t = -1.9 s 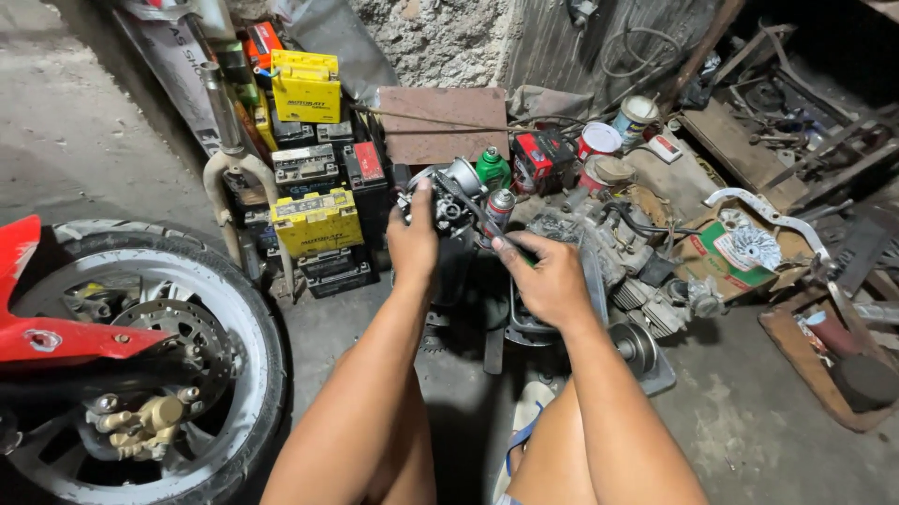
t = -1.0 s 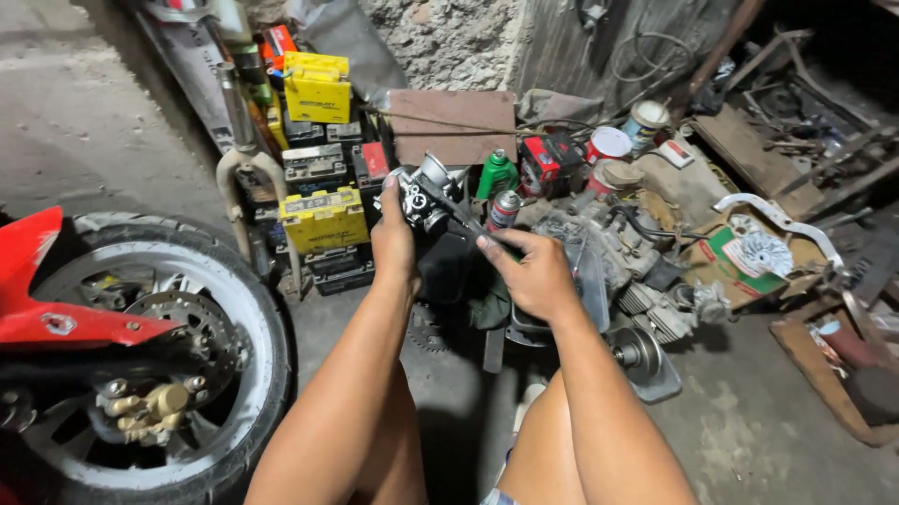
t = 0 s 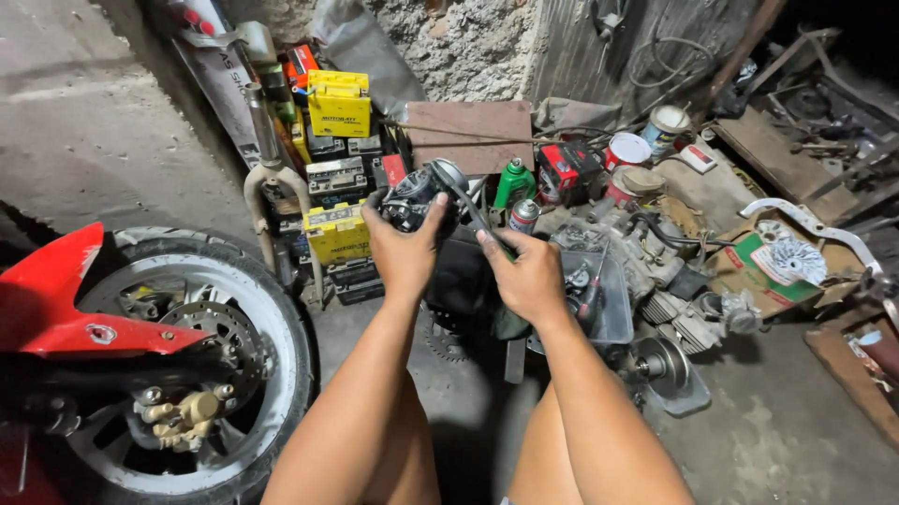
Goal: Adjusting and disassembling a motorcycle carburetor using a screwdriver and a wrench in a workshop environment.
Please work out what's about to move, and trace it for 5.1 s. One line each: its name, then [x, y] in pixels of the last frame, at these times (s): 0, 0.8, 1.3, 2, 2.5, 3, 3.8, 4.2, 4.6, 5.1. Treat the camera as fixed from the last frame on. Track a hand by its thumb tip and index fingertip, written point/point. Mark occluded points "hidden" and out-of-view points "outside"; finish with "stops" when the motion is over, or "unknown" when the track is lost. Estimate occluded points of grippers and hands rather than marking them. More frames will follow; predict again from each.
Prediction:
silver metal carburetor: [420, 198] [498, 210] [461, 203] [471, 209] [479, 216] [452, 209] [474, 218] [457, 215] stops
dark cleaning brush with green-marked handle: [476, 216] [552, 227] [503, 215] [511, 228] [513, 227] [481, 219] [504, 225] [489, 221] stops
left hand: [447, 194]/[383, 191] [535, 226]/[467, 192] [488, 207]/[428, 196] [474, 194]/[436, 208] [472, 185]/[449, 215] [439, 176]/[426, 211] [464, 183]/[459, 217] [446, 178]/[441, 214] [449, 179]/[453, 215] [440, 181]/[449, 214]
right hand: [483, 238]/[479, 237] [560, 254]/[554, 248] [509, 240]/[504, 240] [524, 250]/[518, 251] [524, 250]/[518, 248] [492, 245]/[486, 242] [514, 245]/[507, 245] [501, 243]/[495, 242] stops

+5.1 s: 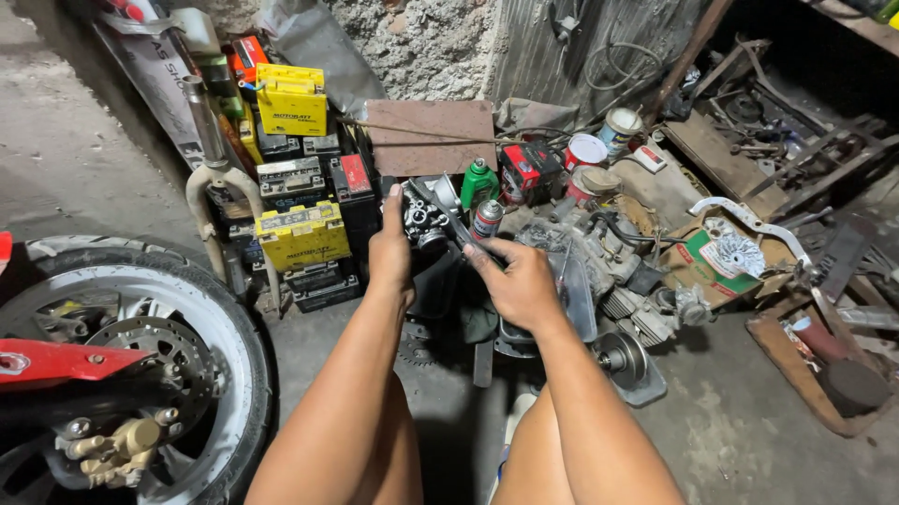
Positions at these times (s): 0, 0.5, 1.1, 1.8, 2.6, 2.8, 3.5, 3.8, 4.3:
silver metal carburetor: [423, 215] [430, 217] [425, 213] [428, 218] [391, 218] [389, 224] [467, 226] [460, 222] [443, 214]
dark cleaning brush with green-marked handle: [458, 227] [463, 225] [458, 226] [458, 223] [427, 225] [420, 226] [491, 233] [489, 236] [473, 227]
left hand: [400, 184]/[411, 218] [416, 181]/[419, 218] [403, 183]/[410, 218] [417, 174]/[422, 214] [370, 173]/[383, 218] [378, 175]/[382, 223] [461, 186]/[450, 222] [453, 174]/[439, 217] [426, 170]/[439, 214]
right hand: [467, 247]/[463, 247] [473, 245]/[467, 245] [468, 249]/[461, 247] [470, 245]/[463, 243] [442, 246]/[437, 246] [432, 244]/[427, 246] [503, 257]/[495, 258] [502, 259]/[496, 260] [485, 253]/[480, 249]

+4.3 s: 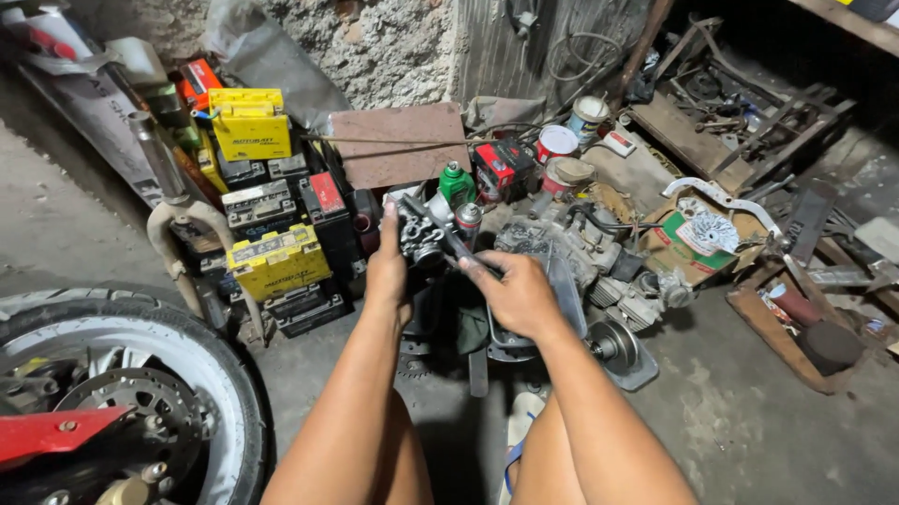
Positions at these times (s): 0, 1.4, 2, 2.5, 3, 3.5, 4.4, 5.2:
left hand: [398, 192]/[417, 230] [387, 210]/[398, 239] [417, 204]/[407, 229] [421, 215]/[394, 231] [434, 222]/[404, 234] [400, 208]/[409, 230] [403, 212]/[371, 217] [389, 202]/[397, 228]

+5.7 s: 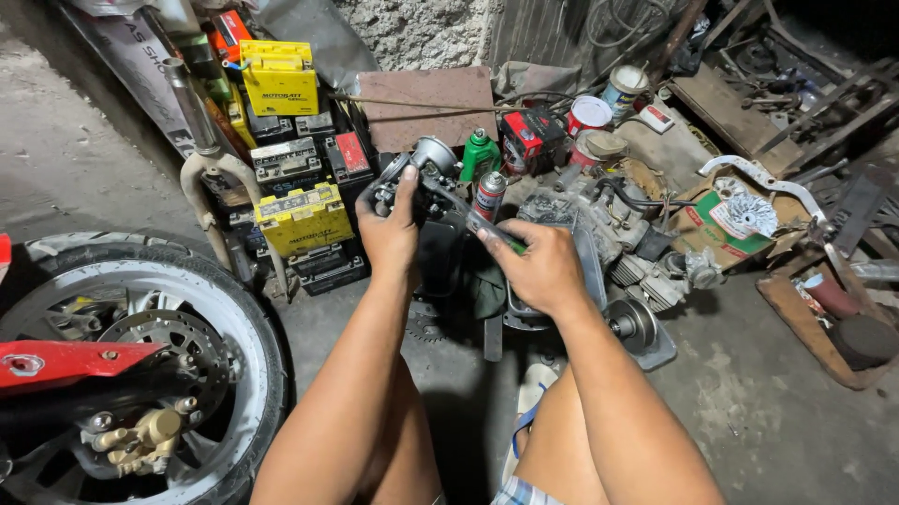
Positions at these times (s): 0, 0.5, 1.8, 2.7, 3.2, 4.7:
dark cleaning brush with green-marked handle: [475, 219] [484, 207] [477, 212] [476, 219] [480, 207] [501, 190]
left hand: [414, 170]/[382, 183] [432, 173]/[378, 170] [425, 175]/[376, 175] [422, 177]/[367, 178] [425, 175]/[372, 176] [434, 181]/[381, 168]
right hand: [490, 242]/[489, 237] [496, 236]/[494, 230] [495, 244]/[494, 236] [494, 247]/[492, 239] [498, 240]/[496, 236] [514, 225]/[511, 223]

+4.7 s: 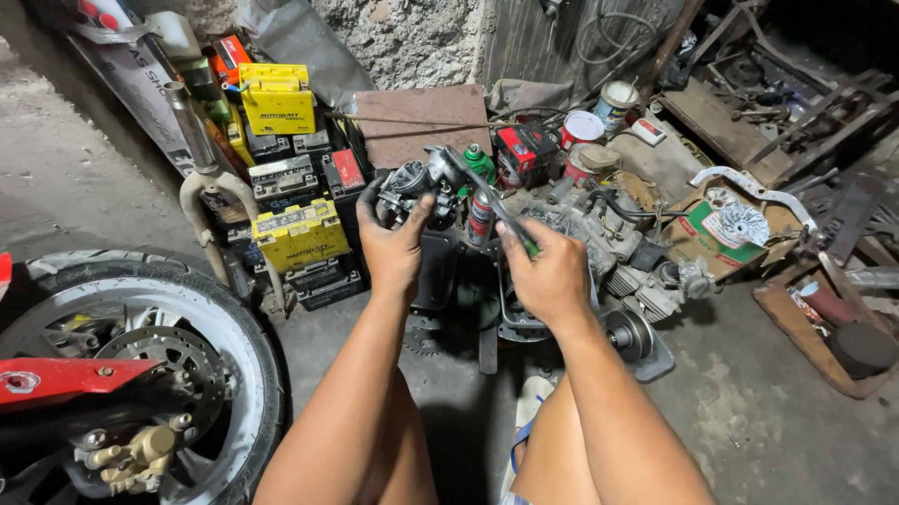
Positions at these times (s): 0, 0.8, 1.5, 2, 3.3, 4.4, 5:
silver metal carburetor: [420, 191] [425, 193] [437, 199] [453, 210] [477, 181] [381, 169] [377, 169]
dark cleaning brush with green-marked handle: [493, 202] [496, 206] [543, 181] [519, 189] [544, 153] [463, 187] [455, 178]
left hand: [429, 195]/[378, 183] [442, 202]/[383, 181] [407, 186]/[404, 203] [423, 184]/[427, 208] [515, 215]/[447, 177] [416, 196]/[342, 171] [419, 196]/[343, 167]
right hand: [507, 236]/[504, 234] [507, 239]/[506, 236] [517, 215]/[525, 217] [489, 216]/[492, 212] [523, 186]/[522, 196] [491, 201]/[490, 193] [488, 201]/[490, 187]

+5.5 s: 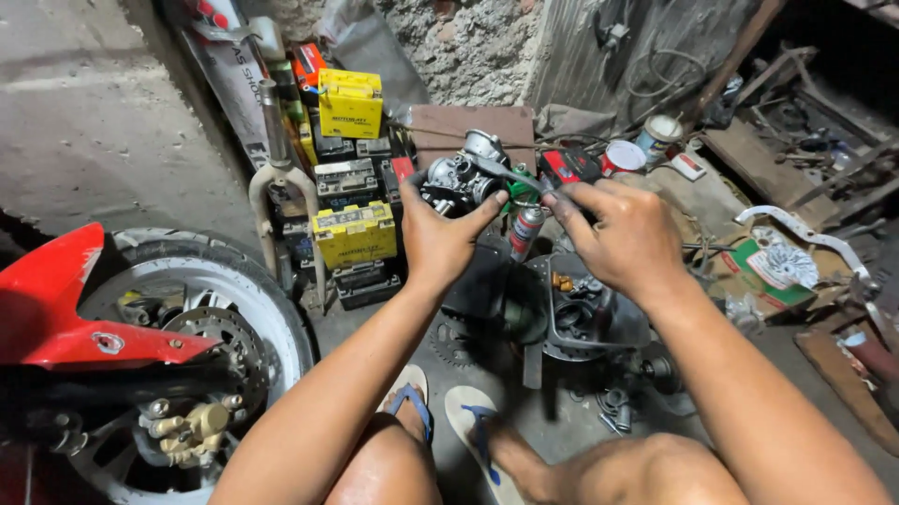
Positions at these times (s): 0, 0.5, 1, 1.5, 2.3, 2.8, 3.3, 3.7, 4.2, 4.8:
silver metal carburetor: [462, 175] [471, 179] [467, 183] [467, 185] [460, 179] [466, 177] [469, 185] [466, 186] [464, 185] [475, 200]
dark cleaning brush with green-marked handle: [531, 182] [523, 198] [551, 177] [533, 193] [552, 195] [553, 182] [538, 192] [537, 193] [544, 185] [543, 181]
left hand: [505, 199]/[428, 173] [505, 203]/[440, 180] [502, 202]/[435, 180] [502, 215]/[433, 180] [494, 195]/[425, 180] [488, 183]/[437, 188] [471, 179]/[445, 191] [458, 185]/[436, 196] [461, 183]/[441, 197] [480, 194]/[450, 200]
right hand: [554, 205]/[559, 195] [546, 214]/[549, 205] [572, 199]/[572, 189] [558, 215]/[555, 210] [575, 221]/[569, 214] [574, 209]/[570, 201] [561, 210]/[553, 201] [558, 211]/[551, 199] [564, 202]/[558, 193] [565, 203]/[561, 190]

